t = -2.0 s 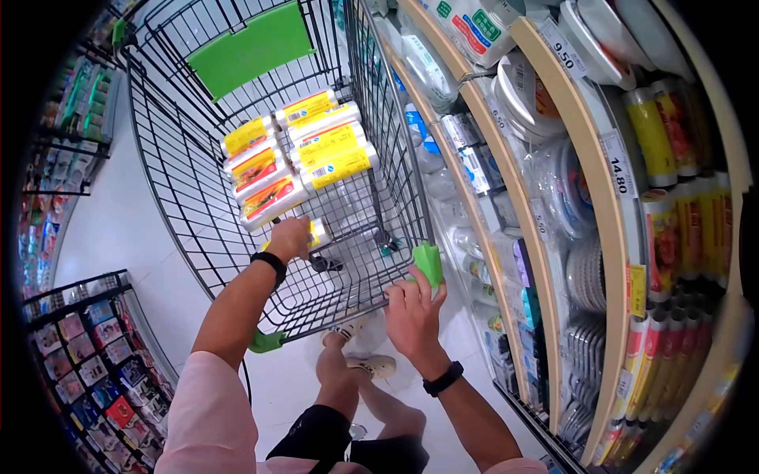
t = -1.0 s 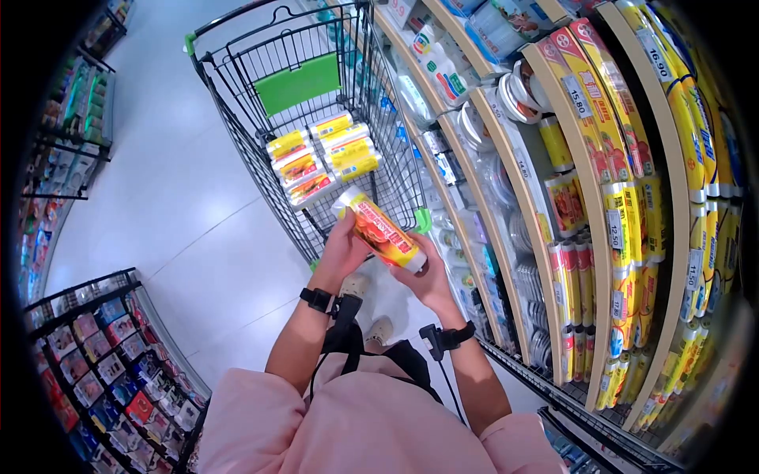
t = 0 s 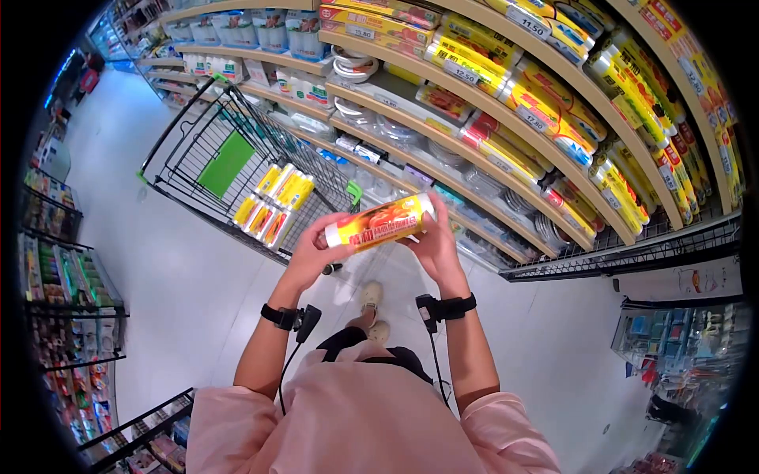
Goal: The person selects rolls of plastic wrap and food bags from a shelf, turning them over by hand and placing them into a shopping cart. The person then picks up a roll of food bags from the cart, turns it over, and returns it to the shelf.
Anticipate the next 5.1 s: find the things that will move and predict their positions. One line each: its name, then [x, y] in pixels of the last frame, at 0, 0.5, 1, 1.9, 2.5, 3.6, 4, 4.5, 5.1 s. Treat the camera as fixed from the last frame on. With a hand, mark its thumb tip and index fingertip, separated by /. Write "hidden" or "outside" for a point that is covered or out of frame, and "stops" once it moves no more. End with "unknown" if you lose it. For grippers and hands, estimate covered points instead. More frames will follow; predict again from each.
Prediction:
yellow-labelled food bag roll: [379, 223] [393, 207] [338, 164] [332, 170] [321, 171] [396, 159] [434, 113] stops
left hand: [353, 249]/[348, 216] [328, 189]/[341, 177] [310, 159]/[333, 163] [274, 143]/[285, 178] [264, 170]/[279, 153] [365, 144]/[363, 138] [409, 104]/[407, 90] [397, 110]/[406, 92] [242, 204]/[243, 203]
right hand: [427, 213]/[428, 194] [449, 219]/[443, 202] [290, 173]/[330, 123] [359, 152]/[367, 157] [343, 149]/[350, 163] [421, 164]/[427, 163] [449, 128]/[462, 123] [441, 149]/[448, 139] [362, 231]/[362, 227]

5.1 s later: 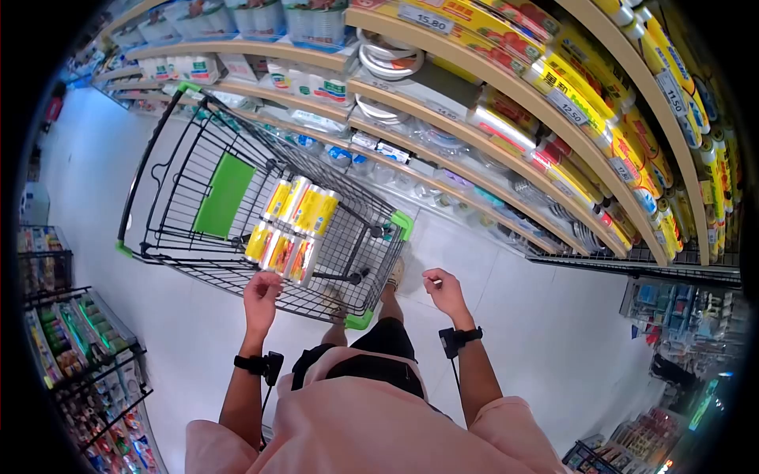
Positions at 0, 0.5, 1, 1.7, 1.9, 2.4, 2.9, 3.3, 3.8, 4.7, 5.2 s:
yellow-labelled food bag roll: [302, 257] [302, 257] [302, 257] [302, 257] [303, 261] [305, 254] [327, 229] [344, 220] [339, 229] [294, 249] [294, 254]
left hand: [276, 281]/[277, 280] [259, 299]/[263, 300] [276, 281]/[275, 276] [286, 282]/[286, 281] [287, 282]/[287, 280] [289, 282]/[288, 277] [304, 245]/[292, 230] [317, 230]/[308, 217] [336, 247]/[318, 221] [307, 257]/[273, 241] [302, 263]/[278, 244]
right hand: [426, 282]/[425, 275] [374, 301]/[375, 294] [339, 278]/[339, 275] [309, 244]/[320, 251] [303, 248]/[311, 251] [317, 244]/[322, 248] [348, 222]/[347, 223] [386, 211]/[375, 213] [380, 217]/[367, 222] [332, 225]/[323, 224] [321, 228]/[306, 238]

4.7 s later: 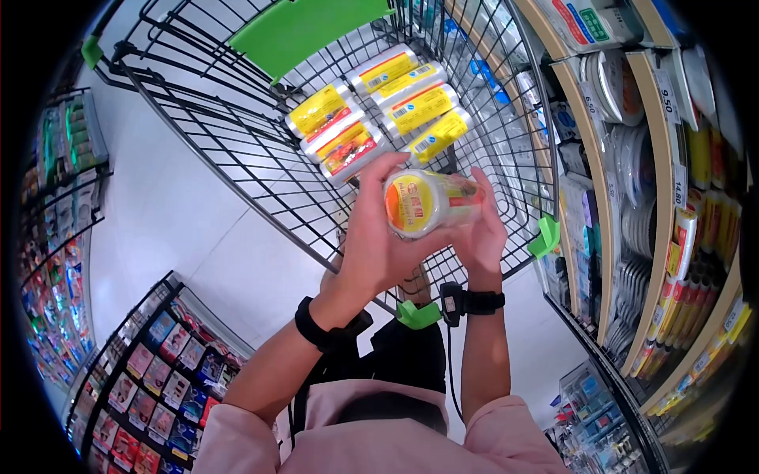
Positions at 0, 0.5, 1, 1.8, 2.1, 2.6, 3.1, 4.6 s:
yellow-labelled food bag roll: [432, 201] [417, 211] [429, 185] [627, 276] [629, 294] [682, 292] [705, 261] hidden
left hand: [447, 233]/[403, 160] [447, 251]/[418, 180] [429, 195]/[393, 152] [580, 271]/[597, 225] [595, 293]/[615, 251] [663, 264]/[681, 247] [701, 227]/[702, 216] [391, 251]/[391, 235]
right hand: [495, 192]/[470, 170] [465, 175]/[425, 168] [497, 195]/[467, 178] [623, 285]/[622, 265] [620, 300]/[621, 284] [660, 308]/[669, 305] [704, 271]/[708, 275] [468, 177]/[481, 155]

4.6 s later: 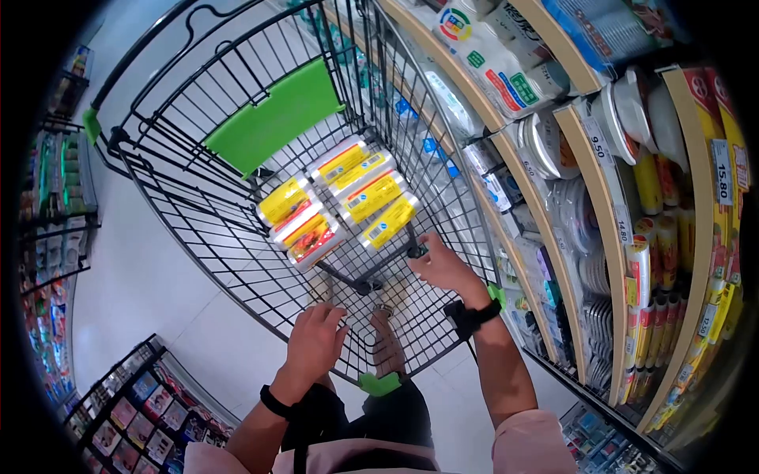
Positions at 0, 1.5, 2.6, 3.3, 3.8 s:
yellow-labelled food bag roll: [389, 222] [449, 277] [559, 317] [605, 303] [636, 301]
left hand: [345, 330]/[344, 317] [412, 288]/[393, 247] [527, 354]/[538, 323] [620, 291]/[612, 272] [635, 304]/[642, 267]
right hand: [411, 260]/[424, 238] [465, 304]/[470, 273] [548, 334]/[553, 313] [620, 337]/[621, 318] [638, 337]/[642, 330]

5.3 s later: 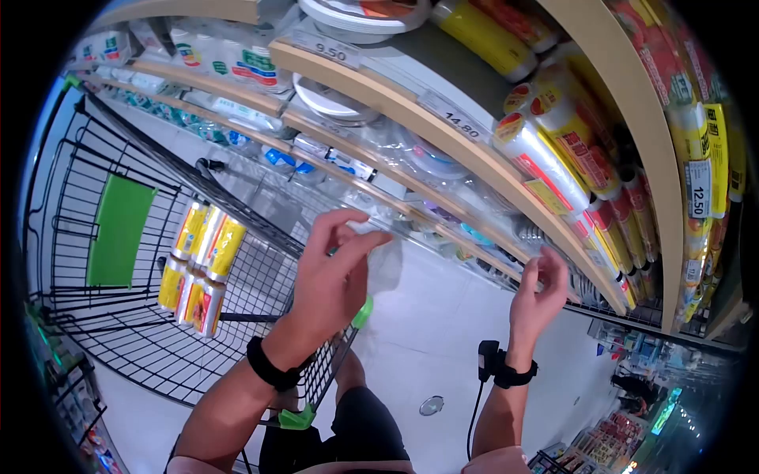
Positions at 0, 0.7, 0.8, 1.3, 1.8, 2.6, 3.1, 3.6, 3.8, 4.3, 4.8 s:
yellow-labelled food bag roll: [225, 248] [225, 248] [225, 248] [227, 242] [221, 301] [261, 336] [355, 318] [412, 287] [402, 299] [434, 256] [441, 269]
left hand: [358, 254]/[383, 238] [198, 383]/[195, 378] [197, 382]/[195, 377] [199, 387]/[192, 380] [198, 386]/[189, 373] [224, 377]/[193, 329] [319, 360]/[294, 322] [386, 314]/[363, 273] [376, 265]/[373, 224] [359, 226]/[384, 225] [393, 280]/[407, 254]
right hand: [534, 261]/[543, 248] [247, 297]/[255, 292] [232, 280]/[246, 276] [208, 258]/[223, 254] [221, 317]/[223, 301] [327, 341]/[300, 300] [408, 318]/[414, 279] [422, 334]/[421, 284] [447, 319]/[433, 290] [521, 260]/[491, 232] [496, 260]/[465, 243]

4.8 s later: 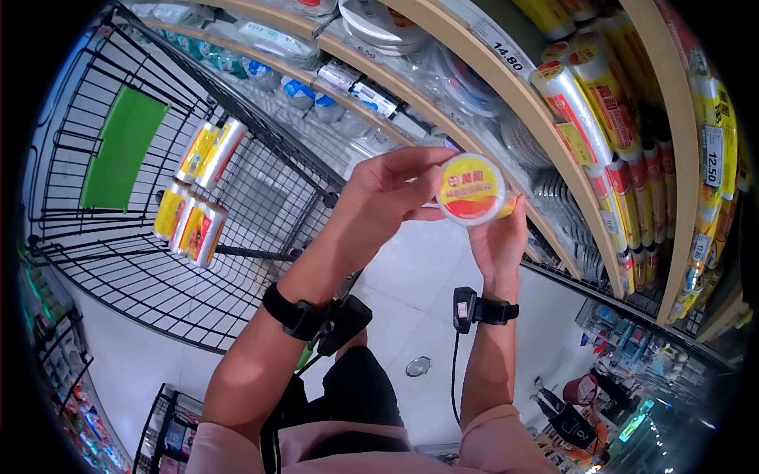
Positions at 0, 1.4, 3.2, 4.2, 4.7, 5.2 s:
yellow-labelled food bag roll: [474, 190] [428, 182] hidden [635, 82] stops
left hand: [441, 172]/[453, 154] [369, 188]/[368, 139] unknown
right hand: [524, 195]/[494, 175] [477, 221]/[511, 164] unknown

